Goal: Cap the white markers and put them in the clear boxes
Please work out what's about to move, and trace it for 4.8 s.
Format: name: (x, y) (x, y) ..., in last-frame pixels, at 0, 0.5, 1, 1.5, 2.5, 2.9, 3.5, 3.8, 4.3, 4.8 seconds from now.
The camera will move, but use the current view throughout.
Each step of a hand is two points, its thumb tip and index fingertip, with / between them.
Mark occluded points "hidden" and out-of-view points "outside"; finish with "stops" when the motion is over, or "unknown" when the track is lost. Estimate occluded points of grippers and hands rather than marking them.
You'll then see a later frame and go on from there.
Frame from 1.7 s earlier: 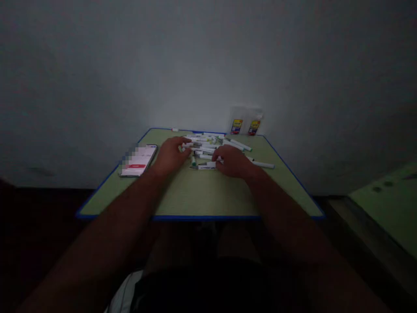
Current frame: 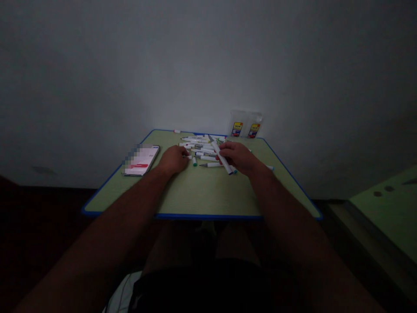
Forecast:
white marker with purple end: (222, 158) (221, 156) (220, 151) (220, 149) (221, 148) (223, 151) (224, 150) stops
white and purple marker cap: (189, 156) (186, 145) (192, 149) (194, 147) (192, 145) (192, 144) (192, 145) stops
left hand: (188, 160)/(190, 157) (189, 147)/(190, 140) (193, 147)/(195, 146) (195, 149)/(195, 146) (194, 146)/(192, 142) (195, 146)/(193, 145) (196, 149)/(195, 145) (197, 150)/(197, 145) stops
right hand: (218, 154)/(218, 152) (218, 153)/(218, 150) (219, 146)/(219, 138) (218, 144)/(220, 141) (217, 146)/(221, 143) (221, 144)/(225, 141) (223, 143)/(224, 138) (218, 145)/(220, 146) (219, 140)/(224, 147) (218, 141)/(222, 147)

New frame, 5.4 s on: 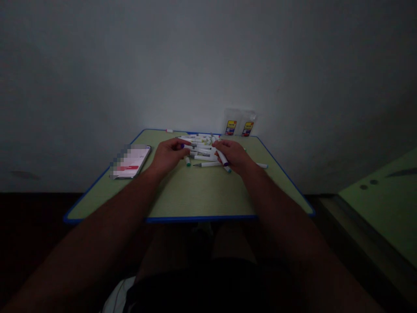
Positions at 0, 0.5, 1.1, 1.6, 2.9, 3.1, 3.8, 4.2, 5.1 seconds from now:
white marker with purple end: (220, 152) (219, 152) (219, 153) (213, 152) (210, 155) (210, 155) (208, 154) (204, 151) (202, 147)
white and purple marker cap: (186, 147) (186, 147) (183, 145) (181, 147) (192, 152) (193, 152) (189, 151) (181, 146) (180, 148)
right hand: (212, 142)/(213, 147) (213, 144)/(213, 148) (212, 147)/(214, 149) (213, 154)/(214, 153) (210, 158)/(210, 156) (210, 158)/(209, 156) (208, 155)/(205, 155) (209, 158)/(210, 150) (209, 151)/(210, 144)

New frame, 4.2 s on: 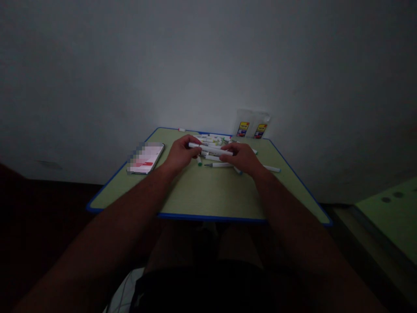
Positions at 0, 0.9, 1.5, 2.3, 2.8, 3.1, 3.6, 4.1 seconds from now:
right hand: (220, 158)/(221, 150) (221, 152)/(222, 144) (221, 152)/(219, 144) (228, 144)/(228, 144) (227, 144)/(230, 144) (231, 141)/(230, 142) (229, 146)/(228, 146) (231, 142)/(230, 143)

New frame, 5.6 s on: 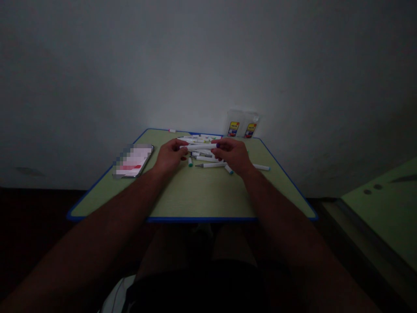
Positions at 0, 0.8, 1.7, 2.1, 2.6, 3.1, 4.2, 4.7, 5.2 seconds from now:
white marker with purple end: (202, 146) (206, 145) (207, 148) (207, 146) (222, 136) (252, 111) (246, 123) stops
white and purple marker cap: (183, 149) (184, 146) (187, 149) (187, 147) (204, 136) (236, 120) hidden hidden hidden
left hand: (188, 149)/(188, 146) (188, 148)/(186, 143) (191, 151)/(189, 147) (192, 152)/(192, 144) (197, 157)/(197, 146) (197, 155)/(196, 147) (196, 150)/(197, 145) stops
right hand: (211, 151)/(210, 144) (220, 144)/(220, 143) (220, 147)/(219, 146) (222, 144)/(221, 143) (237, 134)/(236, 132) (266, 102)/(269, 99) (254, 110)/(255, 111) (249, 113)/(253, 111) (253, 112)/(252, 110)

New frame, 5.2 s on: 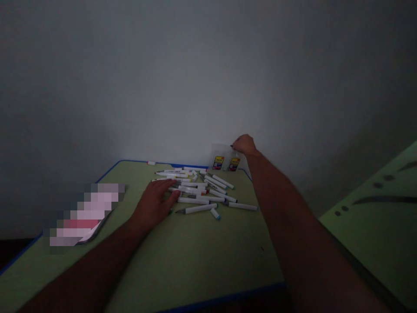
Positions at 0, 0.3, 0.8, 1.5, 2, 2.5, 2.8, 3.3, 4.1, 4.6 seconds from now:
white marker with green end: (197, 209) (197, 209) (197, 209) (197, 209) (193, 208) (203, 192) (210, 189) (214, 189) (213, 191) (211, 192)
white and green marker cap: (170, 207) (170, 207) (170, 207) (170, 207) (170, 207) (170, 207) (170, 207) (170, 207) (169, 206) (162, 201)
left hand: (178, 192)/(177, 183) (177, 192)/(178, 182) (166, 189)/(169, 183) (159, 186)/(161, 181) (165, 190)/(165, 190) (165, 191)/(166, 190) (167, 194)/(167, 192) (167, 199)/(171, 196) (168, 207)/(172, 207) (168, 208)/(165, 206)
right hand: (236, 146)/(236, 144) (237, 143)/(235, 144) (218, 177)/(214, 175) (205, 201)/(201, 198) (202, 208)/(197, 203) (206, 194)/(203, 189) (209, 186)/(208, 182) (209, 183)/(210, 185) (208, 186)/(210, 186) (207, 188)/(208, 187)

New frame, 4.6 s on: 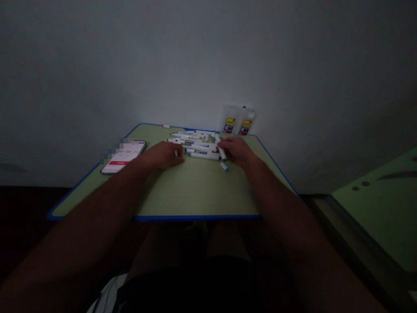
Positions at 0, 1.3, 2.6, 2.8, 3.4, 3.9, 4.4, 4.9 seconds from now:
white marker with green end: (220, 148) (220, 148) (217, 151) (215, 151) (211, 154) (210, 155) (208, 156) (209, 146)
white and green marker cap: (177, 154) (182, 151) (180, 150) (181, 149) (185, 151) (189, 153) (191, 155) (188, 150)
left hand: (182, 160)/(180, 159) (185, 151)/(184, 145) (182, 149)/(183, 144) (182, 148)/(184, 145) (188, 151)/(189, 148) (192, 152)/(192, 150) (194, 155)/(194, 153) (190, 150)/(191, 148)
right hand: (217, 145)/(218, 144) (215, 146)/(218, 145) (215, 151)/(214, 151) (214, 153)/(212, 152) (212, 156)/(211, 155) (209, 157)/(210, 156) (209, 158)/(209, 158) (209, 153)/(212, 145)

